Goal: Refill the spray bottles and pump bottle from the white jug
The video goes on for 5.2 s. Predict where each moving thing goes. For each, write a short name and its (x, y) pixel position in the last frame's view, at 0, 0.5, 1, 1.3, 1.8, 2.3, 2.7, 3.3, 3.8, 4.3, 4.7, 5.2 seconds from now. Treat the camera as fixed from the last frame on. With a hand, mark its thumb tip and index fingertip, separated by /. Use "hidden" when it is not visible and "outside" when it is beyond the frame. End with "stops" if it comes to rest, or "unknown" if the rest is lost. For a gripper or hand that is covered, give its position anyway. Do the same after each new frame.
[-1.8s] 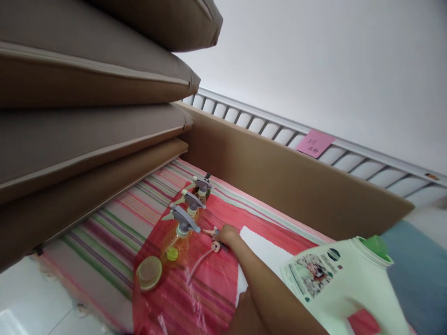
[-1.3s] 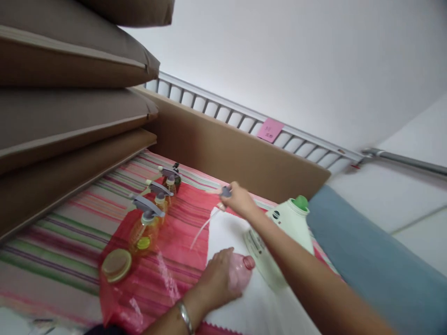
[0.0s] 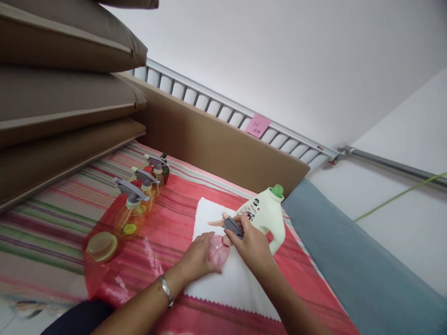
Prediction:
grey spray head with pink trigger: (232, 226) (233, 230) (236, 233) (234, 232) (233, 232) (234, 235) stops
left hand: (221, 274)/(217, 233) (221, 273)/(216, 233) (221, 274)/(216, 234) (221, 274)/(216, 234) (220, 267)/(216, 232) (232, 224)/(232, 215) (234, 226)/(230, 220) (234, 228)/(231, 221) (233, 228)/(230, 221) stops
right hand: (230, 229)/(233, 225) (229, 239)/(231, 235) (230, 239)/(235, 239) (229, 239)/(233, 239) (226, 239)/(231, 240) (227, 239)/(230, 240) (228, 243)/(227, 236) (226, 245)/(226, 233) (225, 243)/(226, 237) (223, 244)/(224, 233) (223, 243)/(224, 235) (225, 242)/(225, 230)

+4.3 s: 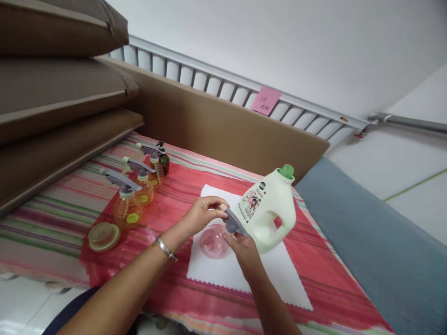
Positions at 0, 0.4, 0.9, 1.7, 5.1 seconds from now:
ribbed yellow spray bottle: (128, 209) (128, 209) (128, 209) (128, 209) (139, 209)
grey spray head with pale green trigger: (122, 180) (122, 180) (122, 180) (122, 180) (134, 174)
right hand: (223, 231)/(224, 220) (223, 230)/(225, 222) (225, 229)/(225, 217) (223, 230)/(224, 221) (130, 182)/(139, 186)

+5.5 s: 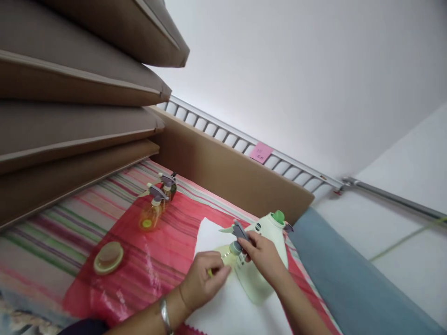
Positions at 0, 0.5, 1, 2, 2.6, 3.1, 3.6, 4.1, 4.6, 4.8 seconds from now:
ribbed yellow spray bottle: (225, 258) (214, 282) (219, 271) (217, 270) (211, 269) (216, 270) (234, 270) (216, 279) stops
grey spray head with pale green trigger: (240, 234) (227, 250) (219, 231) (213, 229) (206, 228) (199, 225) (182, 209) (215, 250) stops
left hand: (230, 265)/(226, 282) (230, 266)/(232, 260) (225, 243)/(228, 237) (224, 243)/(222, 236) (219, 240)/(216, 237) (212, 232)/(211, 230) (195, 216)/(194, 218) (226, 268)/(224, 255) stops
right hand: (238, 237)/(241, 246) (231, 260)/(230, 256) (233, 269)/(209, 275) (210, 280)/(223, 250) (202, 280)/(219, 251) (213, 287)/(223, 253) (231, 275)/(244, 263) (207, 289)/(222, 269) (292, 291)/(294, 289) (270, 265)/(271, 267)

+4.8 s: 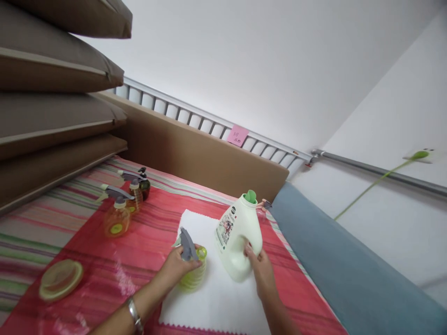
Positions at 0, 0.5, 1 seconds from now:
white jug with green spout: (238, 234) (261, 269) hidden
right hand: (246, 246)/(248, 247) (276, 250)/(278, 254) unknown

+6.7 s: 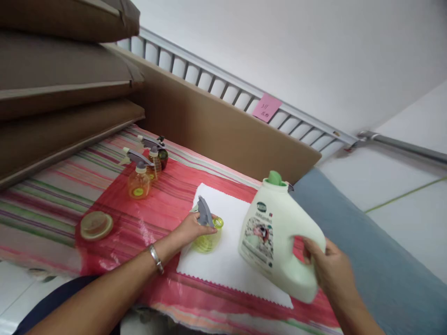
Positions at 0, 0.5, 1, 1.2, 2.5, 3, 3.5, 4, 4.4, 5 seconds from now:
white jug with green spout: (278, 234) (255, 202) stops
grey spray head with pale green trigger: (204, 212) (204, 212) (206, 212) (209, 215) (231, 211) (228, 212) (228, 213) stops
left hand: (218, 232)/(216, 219) (221, 229)/(216, 218) (223, 230)/(218, 216) (226, 232)/(225, 218) (215, 253)/(216, 219) (215, 254)/(216, 220) (215, 253)/(216, 220) (216, 253)/(215, 219) (215, 253)/(215, 219) (209, 204)/(212, 194)
right hand: (303, 237)/(308, 254) (261, 212)/(261, 217) (264, 226)/(263, 221) (219, 221)/(219, 214) (230, 213)/(230, 216) (228, 215)/(228, 217) (226, 217)/(226, 220) (221, 226)/(222, 221) stops

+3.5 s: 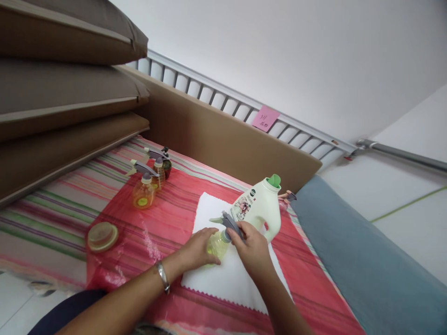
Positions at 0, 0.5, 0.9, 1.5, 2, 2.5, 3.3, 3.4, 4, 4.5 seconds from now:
ribbed yellow spray bottle: (217, 246) (217, 246) (217, 246) (209, 250) (209, 252) (212, 250) (215, 248) (215, 247) (214, 249) (212, 249)
left hand: (220, 266)/(220, 230) (220, 266)/(219, 230) (220, 265)/(219, 230) (213, 215)/(216, 204) (233, 227)/(231, 225) (234, 225)/(231, 225) (233, 226)/(229, 225) stops
right hand: (230, 228)/(230, 231) (226, 238)/(226, 232) (227, 236)/(227, 232) (225, 236)/(226, 229) (224, 237)/(225, 227) (222, 238)/(226, 226) (222, 239)/(225, 225) (224, 238)/(225, 225) (221, 240)/(223, 228) (219, 240)/(221, 227)

